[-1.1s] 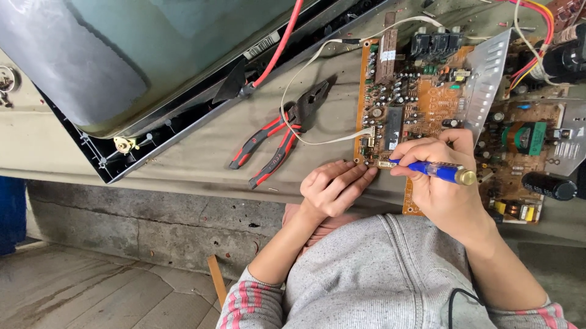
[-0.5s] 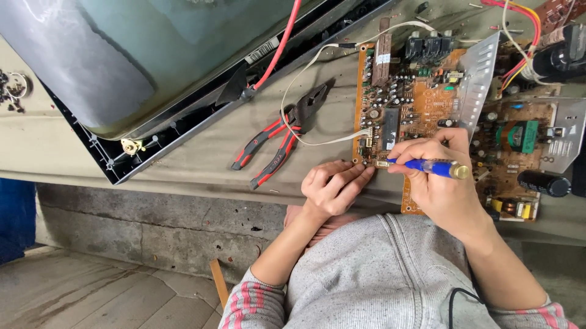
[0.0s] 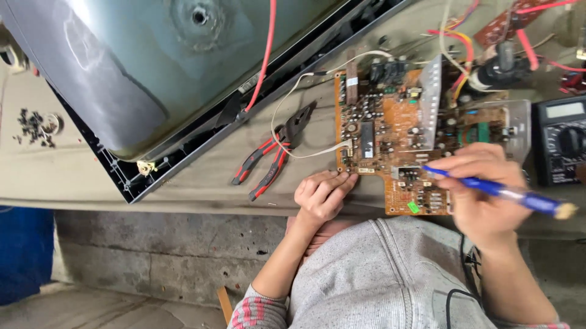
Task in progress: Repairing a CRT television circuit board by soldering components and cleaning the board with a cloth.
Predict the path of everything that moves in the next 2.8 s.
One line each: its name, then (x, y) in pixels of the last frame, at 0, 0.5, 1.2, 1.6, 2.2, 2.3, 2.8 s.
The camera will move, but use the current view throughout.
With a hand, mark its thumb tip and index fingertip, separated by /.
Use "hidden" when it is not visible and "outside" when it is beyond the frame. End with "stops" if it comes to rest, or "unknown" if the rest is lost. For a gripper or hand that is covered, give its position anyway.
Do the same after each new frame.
blue-handled tester screwdriver: (499, 190) outside outside outside outside outside (566, 215)
left hand: (349, 181)/(354, 177) (349, 199)/(370, 190) (448, 239)/(456, 181) (439, 243)/(449, 181) (317, 157)/(335, 150) (314, 156)/(333, 149) (320, 159)/(336, 154)
right hand: (436, 174)/(445, 177) (552, 208)/(550, 206) outside/(580, 197) outside/(578, 193) (583, 205)/(566, 196) (570, 204)/(549, 193) (553, 200)/(530, 193)

